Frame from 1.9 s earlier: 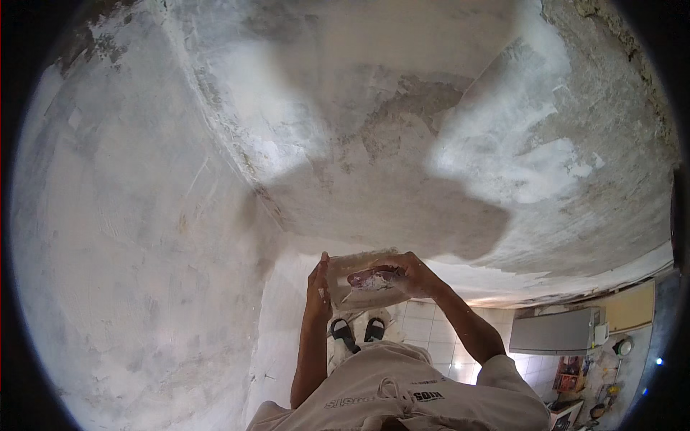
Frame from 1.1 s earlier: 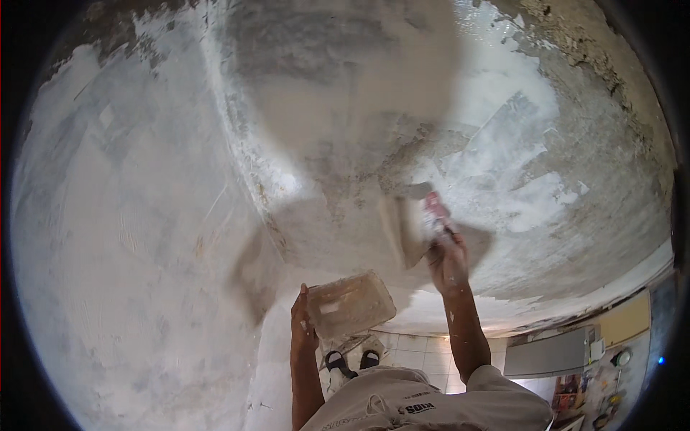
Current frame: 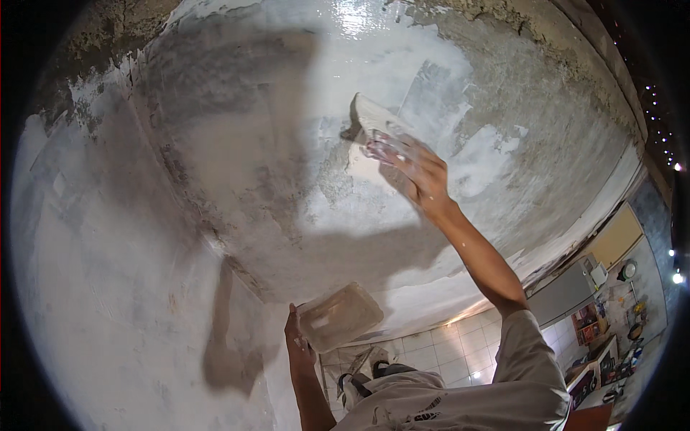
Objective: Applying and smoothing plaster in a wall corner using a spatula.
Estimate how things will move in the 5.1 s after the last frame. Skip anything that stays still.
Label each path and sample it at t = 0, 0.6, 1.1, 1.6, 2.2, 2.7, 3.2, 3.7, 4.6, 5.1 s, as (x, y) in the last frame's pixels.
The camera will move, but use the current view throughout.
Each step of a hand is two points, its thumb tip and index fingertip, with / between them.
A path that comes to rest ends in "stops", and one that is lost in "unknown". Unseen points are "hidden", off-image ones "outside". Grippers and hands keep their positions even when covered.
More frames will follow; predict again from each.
red-handled plastering spatula: (379, 131) (358, 169) (353, 194) (365, 208) (366, 326) (376, 345) (427, 253) (345, 172) (358, 200) (353, 151)
rectangular plastic plaster tub: (340, 317) (346, 326) (344, 331) (352, 327) (359, 327) (362, 320) (334, 308) (329, 308) (310, 318) (306, 318)
left hand: (294, 324)/(297, 305) (304, 335)/(312, 315) (297, 337)/(304, 324) (304, 335)/(314, 322) (317, 337)/(327, 324) (313, 326)/(328, 316) (286, 322)/(303, 308) (280, 321)/(294, 307) (262, 333)/(270, 316) (261, 331)/(273, 316)
right hand: (400, 167)/(375, 163) (372, 193)/(354, 196) (375, 216)/(352, 215) (388, 213)/(376, 198) (391, 327)/(379, 323) (402, 351)/(388, 350) (419, 264)/(413, 268) (359, 201)/(344, 195) (379, 222)/(359, 213) (363, 184)/(353, 166)

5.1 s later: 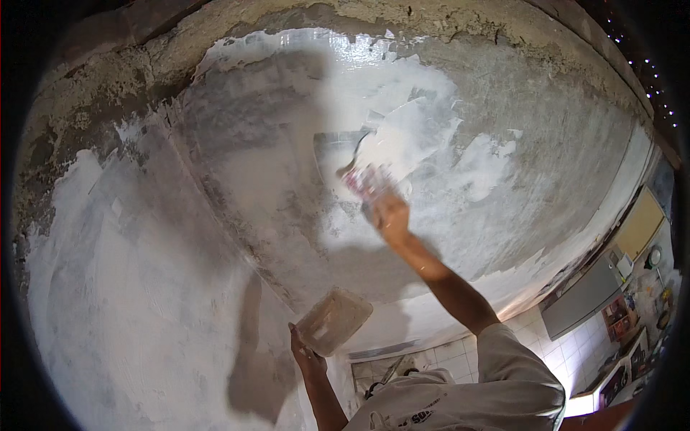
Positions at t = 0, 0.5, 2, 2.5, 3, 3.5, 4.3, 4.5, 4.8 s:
red-handled plastering spatula: (367, 170) (386, 180) (389, 253) (393, 225) (424, 238) (358, 273) (435, 232) (411, 201) (325, 243)
rectangular plastic plaster tub: (333, 321) (321, 330) (311, 336) (311, 332) (316, 335) (316, 341) (329, 342) (326, 345) (323, 355)
left hand: (292, 333)/(303, 320) (284, 342)/(292, 329) (275, 347)/(283, 335) (283, 353)/(273, 334) (287, 354)/(279, 337) (283, 356)/(278, 343) (298, 360)/(292, 347) (304, 370)/(290, 354) (306, 378)/(288, 365)
right hand: (377, 198)/(367, 183) (402, 213)/(395, 200) (399, 272)/(401, 261) (377, 234)/(384, 223) (402, 255)/(406, 246) (366, 288)/(363, 276) (425, 259)/(432, 243) (404, 227)/(409, 207) (330, 265)/(321, 249)

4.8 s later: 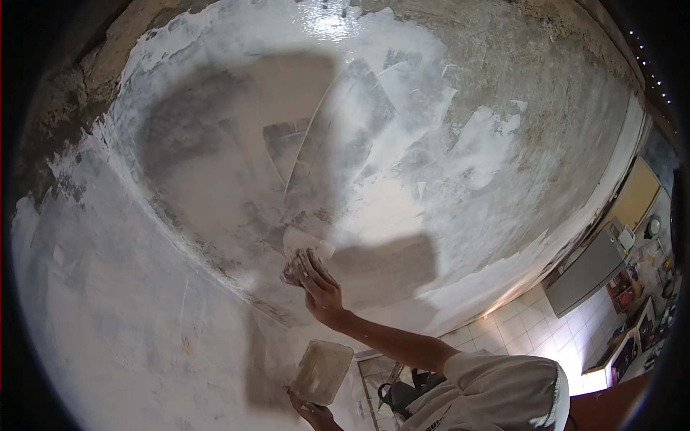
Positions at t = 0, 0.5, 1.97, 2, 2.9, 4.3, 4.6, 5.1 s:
red-handled plastering spatula: (305, 254) (371, 218) (358, 196) (342, 209) (342, 229) (361, 142) (298, 214) (338, 65)
rectangular plastic plaster tub: (321, 373) (334, 369) (338, 377) (339, 376) (338, 378) (330, 375) (330, 369) (324, 368)
left hand: (305, 402)/(286, 386) (309, 397)/(298, 379) (310, 402)/(308, 384) (310, 401)/(308, 383) (310, 406)/(307, 384) (304, 401)/(295, 382) (297, 395)/(299, 376) (293, 398)/(291, 374)
right hand: (314, 279)/(301, 262) (356, 242)/(362, 224) (373, 218)/(369, 196) (361, 240)/(351, 222) (364, 254)/(340, 239) (358, 194)/(346, 168) (316, 252)/(288, 242) (348, 122)/(321, 95)

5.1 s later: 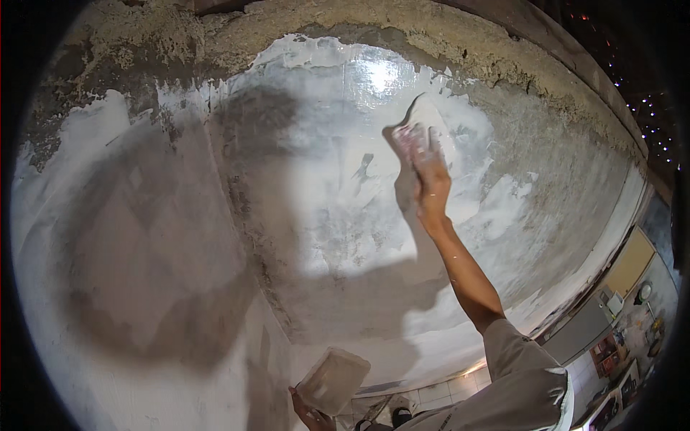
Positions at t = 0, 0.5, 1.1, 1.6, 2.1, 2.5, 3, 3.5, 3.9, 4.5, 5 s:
red-handled plastering spatula: (423, 129) (412, 177) (373, 254) (351, 278) (378, 327) (390, 370) (387, 373) (385, 384) (353, 330) (274, 280) (307, 274)
rectangular plastic plaster tub: (332, 381) (339, 368) (349, 367) (352, 373) (354, 383) (375, 372) (376, 373) (365, 379) (354, 382) (333, 385) (348, 386)
left hand: (299, 405)/(295, 385) (305, 396)/(301, 375) (321, 396)/(316, 377) (317, 404)/(317, 385) (315, 400)/(321, 388) (330, 373)/(341, 366) (335, 369)/(349, 367) (324, 378)/(336, 375) (306, 384)/(314, 377) (286, 394)/(299, 386) (310, 405)/(320, 396)
right hand: (417, 171)/(409, 147) (415, 202)/(402, 189) (390, 275)/(378, 265) (365, 293)/(353, 290) (396, 313)/(387, 308) (399, 365)/(388, 358) (397, 370)/(388, 363) (393, 382)/(378, 380) (351, 318)/(349, 326) (292, 297)/(275, 288) (319, 284)/(308, 287)

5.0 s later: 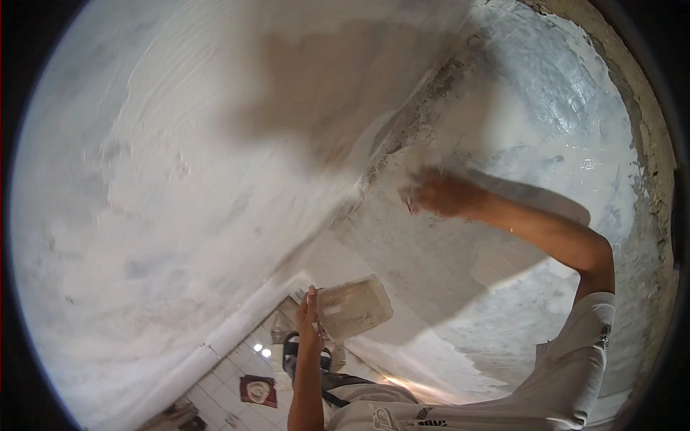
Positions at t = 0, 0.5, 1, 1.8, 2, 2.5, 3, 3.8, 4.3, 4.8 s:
red-handled plastering spatula: (415, 189) (446, 198) (425, 183) (436, 172) (406, 131) (474, 197) (461, 261) (362, 313) (373, 321) (398, 287)
rectangular plastic plaster tub: (353, 308) (364, 313) (358, 321) (355, 305) (359, 305) (364, 305) (348, 293) (353, 298) (356, 305) (347, 296)
left hand: (306, 295)/(320, 295) (317, 304)/(332, 307) (314, 318)/(321, 308) (310, 291)/(321, 284) (315, 289)/(327, 285) (325, 284)/(337, 281) (310, 269)/(314, 263) (327, 266)/(334, 268) (337, 271)/(343, 273) (329, 259)/(336, 268)
right hand: (418, 205)/(405, 199) (446, 219)/(437, 212) (432, 210)/(433, 208) (442, 204)/(434, 188) (416, 167)/(409, 150) (481, 231)/(472, 210) (463, 276)/(460, 268) (381, 320)/(370, 303) (388, 327)/(379, 316) (403, 293)/(400, 281)

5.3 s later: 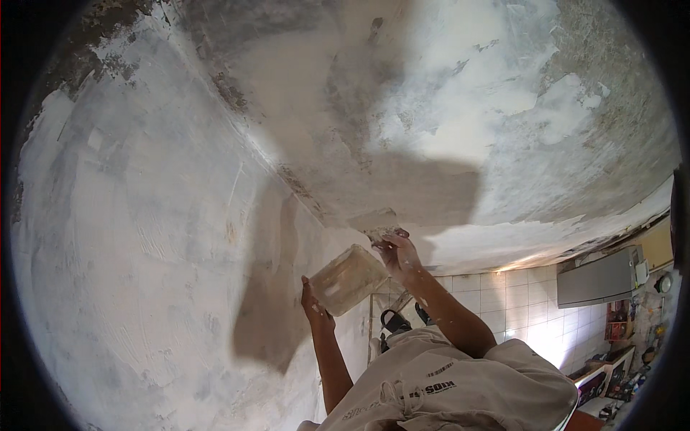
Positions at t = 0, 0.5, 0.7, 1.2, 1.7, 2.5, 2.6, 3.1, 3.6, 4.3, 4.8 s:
red-handled plastering spatula: (377, 227) (342, 164) (331, 157) (360, 176) (340, 210) (371, 210) (377, 179) (367, 195) (347, 144) (361, 140) (366, 221)
rectangular plastic plaster tub: (347, 280) (341, 296) (339, 301) (341, 298) (340, 299) (346, 293) (350, 290) (350, 289) (350, 290) (349, 293) (344, 292)
left hand: (303, 284)/(315, 275) (304, 305)/(304, 292) (301, 308)/(306, 295) (302, 304)/(305, 293) (301, 305)/(310, 294) (309, 298)/(312, 287) (310, 295)/(313, 285) (310, 291)/(322, 284) (309, 296)/(315, 287) stops
right hand: (382, 235)/(382, 232) (330, 161)/(343, 161) (325, 171)/(339, 166) (351, 174)/(356, 168) (339, 209)/(342, 207) (371, 209)/(372, 204) (371, 180)/(371, 176) (363, 200)/(373, 195) (336, 151)/(350, 147) (355, 143)/(371, 139) (382, 227)/(382, 216)

